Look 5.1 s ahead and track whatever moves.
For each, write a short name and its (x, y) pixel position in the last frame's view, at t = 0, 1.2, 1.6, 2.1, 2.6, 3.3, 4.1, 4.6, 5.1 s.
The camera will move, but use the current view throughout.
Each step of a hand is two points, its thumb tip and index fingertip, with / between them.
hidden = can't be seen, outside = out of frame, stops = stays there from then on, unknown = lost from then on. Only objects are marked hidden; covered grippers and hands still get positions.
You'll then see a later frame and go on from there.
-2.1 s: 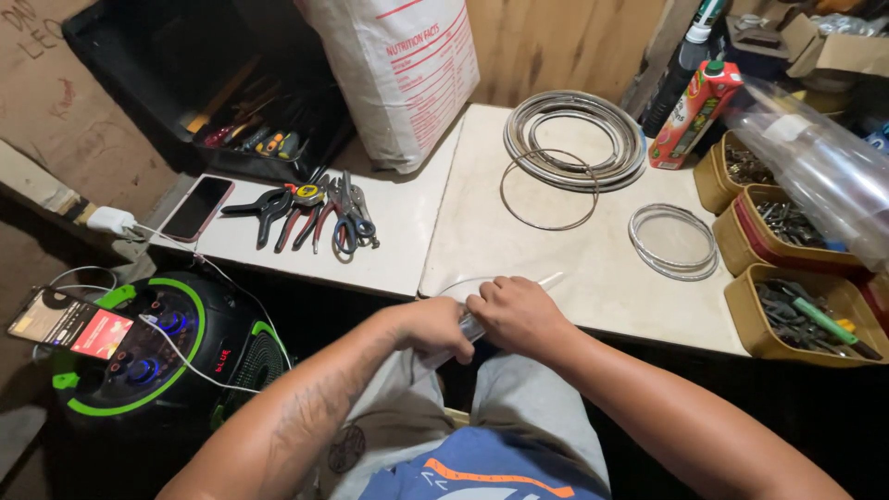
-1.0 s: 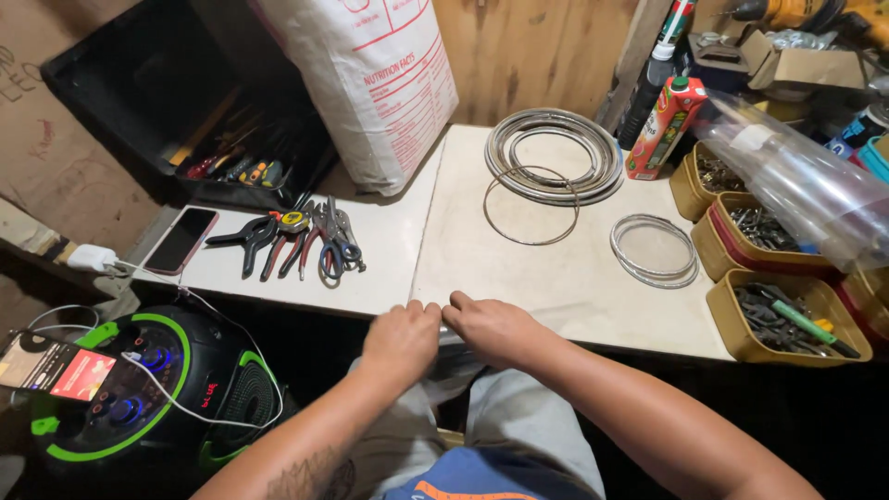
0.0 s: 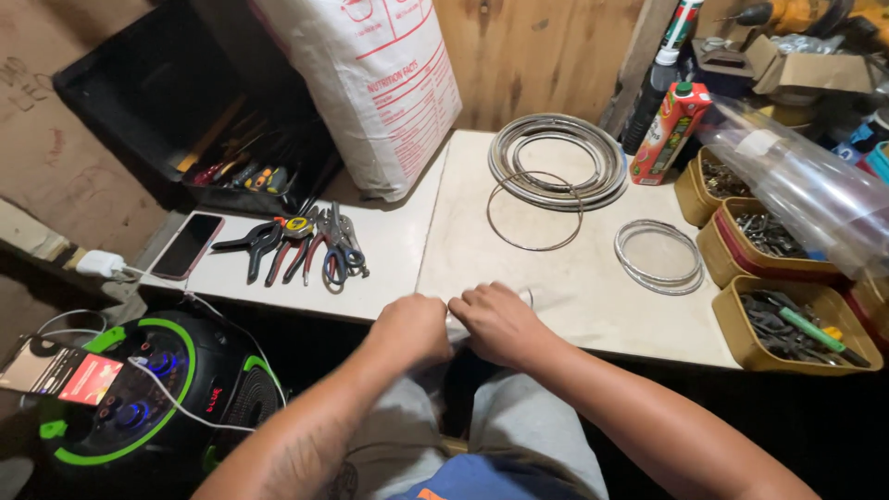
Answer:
clear plastic sheet with a black drawn circle: (457, 331) (524, 282) (540, 302) (540, 303) (533, 314) (528, 322) (564, 308) (566, 315) (568, 318)
left hand: (446, 331)/(433, 329) (484, 359)/(480, 336) (474, 359)/(500, 355) (509, 407)/(511, 389) (508, 407)/(485, 372) (502, 399)/(490, 369) (480, 389)/(491, 373) (484, 391)/(478, 381) (464, 402)/(489, 382)
right hand: (472, 325)/(460, 312) (521, 260)/(528, 252) (547, 270)/(549, 266) (546, 278)/(538, 272) (551, 253)/(550, 269) (539, 256)/(539, 275) (619, 237)/(600, 253) (626, 240)/(601, 255) (619, 230)/(605, 252)

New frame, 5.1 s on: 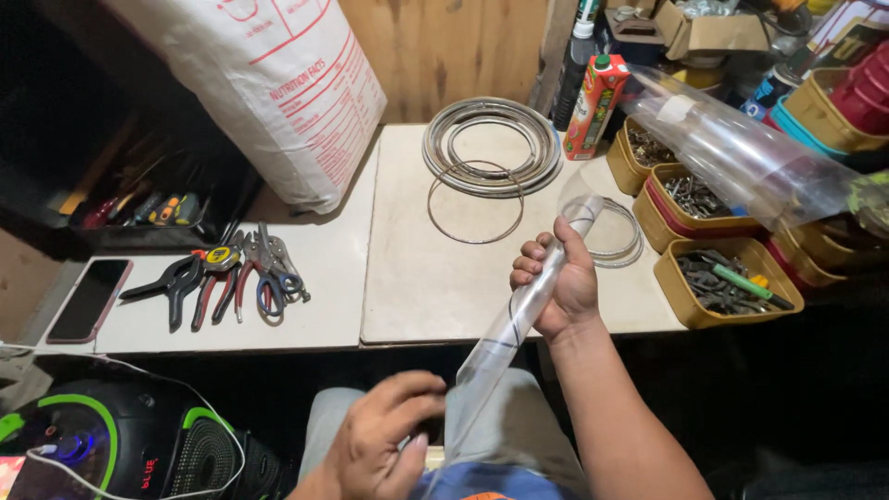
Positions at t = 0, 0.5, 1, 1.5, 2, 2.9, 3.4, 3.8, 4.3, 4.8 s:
clear plastic sheet with a black drawn circle: (521, 317) (517, 320) (514, 322) (524, 320) (508, 314) (510, 320) (527, 338) (510, 322) (498, 323) (499, 325)
left hand: (423, 438)/(447, 409) (431, 424)/(454, 395) (480, 421)/(478, 445) (474, 415)/(476, 443) (431, 401)/(432, 407) (466, 410)/(451, 410) (498, 459)/(505, 443) (490, 423)/(474, 433) (461, 404)/(443, 392) (473, 410)/(468, 409)
right hand: (558, 219)/(547, 243) (556, 223)/(544, 246) (550, 237)/(534, 253) (571, 244)/(549, 258) (546, 240)/(537, 257) (533, 245)/(525, 266) (564, 246)/(553, 267) (518, 247)/(519, 268) (522, 246)/(522, 274) (508, 255)/(516, 280)

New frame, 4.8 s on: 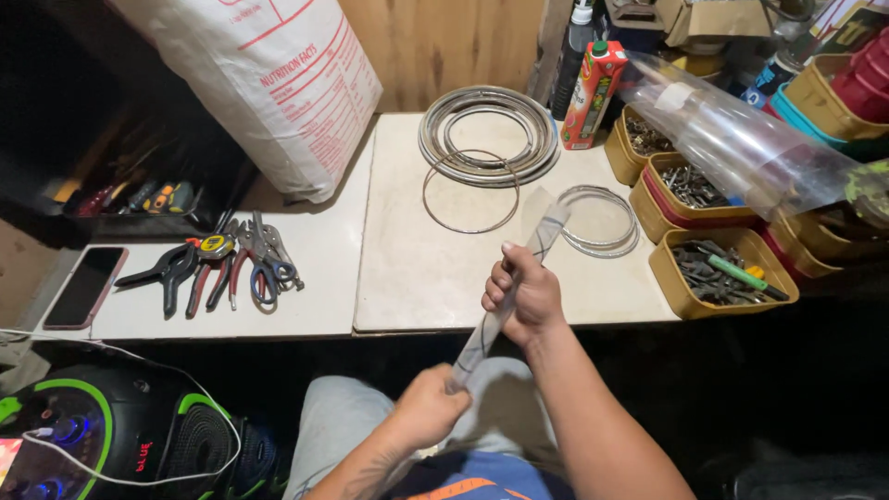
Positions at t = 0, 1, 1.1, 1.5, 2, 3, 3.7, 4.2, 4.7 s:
clear plastic sheet with a black drawn circle: (496, 315) (490, 334) (492, 330) (498, 330) (502, 322) (501, 322) (542, 341) (503, 320) (534, 333)
left hand: (468, 399)/(463, 398) (489, 420)/(464, 428) (486, 412)/(474, 422) (494, 416)/(488, 424) (467, 398)/(448, 396) (453, 391)/(438, 388) (478, 467)/(496, 484) (458, 387)/(444, 388) (485, 444)/(472, 448)
right hand: (506, 246)/(513, 271) (496, 250)/(532, 228) (511, 257)/(543, 231) (548, 258)/(548, 223) (536, 247)/(552, 244) (546, 244)/(540, 262) (635, 225)/(599, 265) (557, 239)/(546, 259) (600, 247)/(584, 269)

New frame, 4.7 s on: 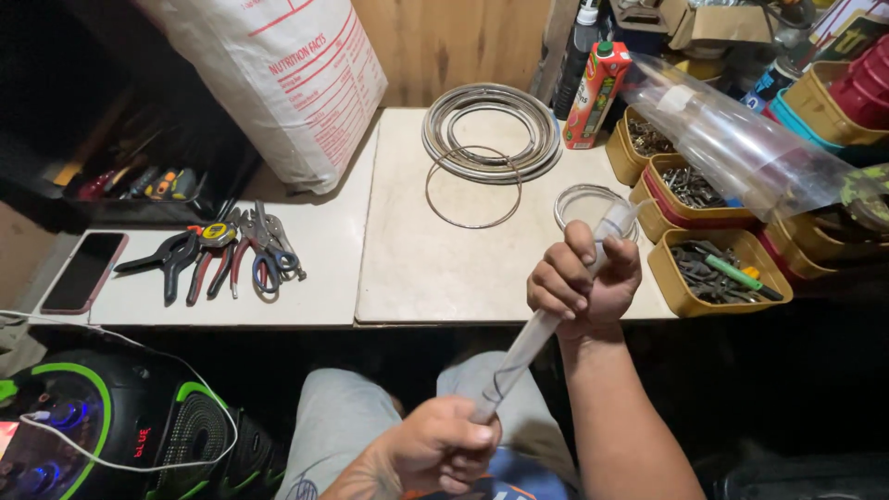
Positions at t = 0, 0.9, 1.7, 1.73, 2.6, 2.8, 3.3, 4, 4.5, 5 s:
clear plastic sheet with a black drawn circle: (540, 326) (524, 332) (522, 320) (522, 322) (503, 319) (519, 334) (496, 316) (506, 309) (493, 310) (468, 309)
left hand: (489, 437)/(475, 440) (472, 457)/(460, 461) (462, 445)/(466, 449) (456, 450)/(472, 450) (468, 402)/(449, 407) (477, 467)/(477, 468) (446, 387)/(433, 386) (467, 379)/(450, 331) (508, 406)/(460, 312) (448, 350)/(413, 303)
right hand: (608, 242)/(591, 263) (580, 224)/(569, 256) (583, 214)/(575, 245) (585, 215)/(576, 246) (537, 226)/(537, 258) (565, 233)/(557, 262) (527, 231)/(529, 264) (486, 253)/(495, 269) (505, 227)/(498, 238) (527, 217)/(494, 227)

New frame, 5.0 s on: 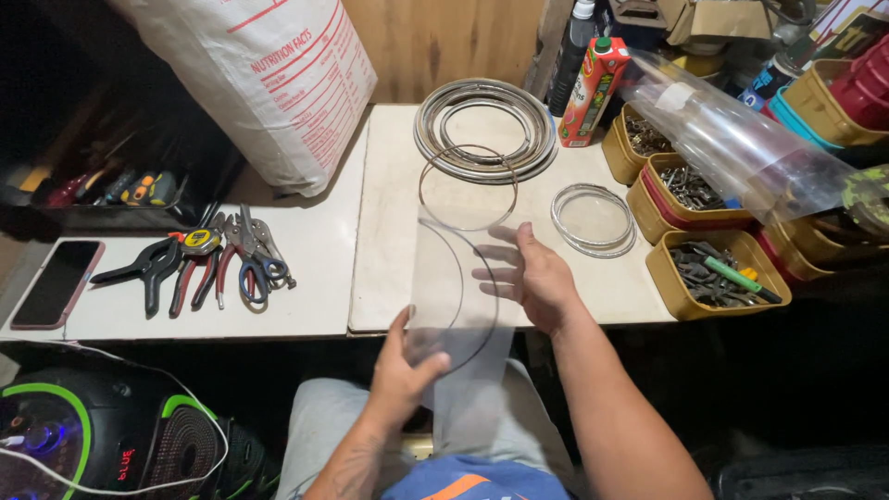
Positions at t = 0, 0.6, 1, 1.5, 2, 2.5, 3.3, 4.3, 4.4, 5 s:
clear plastic sheet with a black drawn circle: (465, 317) (456, 291) (503, 343) (466, 320) (470, 297) (452, 289) (463, 315) (449, 275) stops
left hand: (445, 359)/(408, 310) (311, 322)/(357, 323) (402, 344)/(391, 325) (424, 312)/(423, 301) (392, 303)/(394, 310) (400, 332)/(396, 327) (438, 371)/(437, 355) (431, 342)/(440, 327) (429, 337)/(434, 326) (452, 312)/(449, 301)
right hand: (527, 223)/(491, 232) (552, 218)/(529, 221) (542, 228)/(521, 231) (476, 298)/(491, 256) (513, 275)/(511, 272) (467, 333)/(461, 307) (480, 375)/(465, 355) (472, 344)/(466, 324) (472, 340)/(468, 328) (480, 308)/(478, 311)

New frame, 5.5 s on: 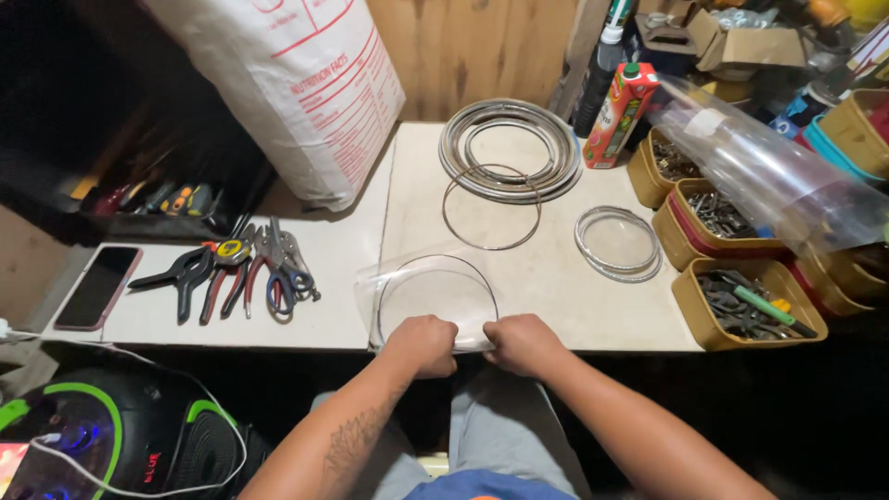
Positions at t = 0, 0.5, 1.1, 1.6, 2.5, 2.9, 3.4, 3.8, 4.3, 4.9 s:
clear plastic sheet with a black drawn circle: (436, 303) (402, 322) (440, 340) (427, 383) (425, 443) (436, 422) (430, 426) (426, 416) (421, 415) (450, 387)
left hand: (448, 361)/(443, 345) (444, 378)/(433, 361) (434, 400)/(425, 393) (431, 443)/(413, 435) outside/(409, 487) (431, 469)/(416, 441) (412, 449)/(405, 428) (416, 432)/(397, 414) (398, 433)/(387, 412) (400, 442)/(396, 418)
right hand: (488, 361)/(496, 342) (465, 346)/(464, 339) (459, 392)/(454, 364) (449, 388)/(447, 382) (442, 426)/(446, 417) (452, 406)/(466, 409) (451, 433)/(436, 404) (442, 403)/(434, 384) (431, 395)/(426, 394) (434, 393)/(424, 392)

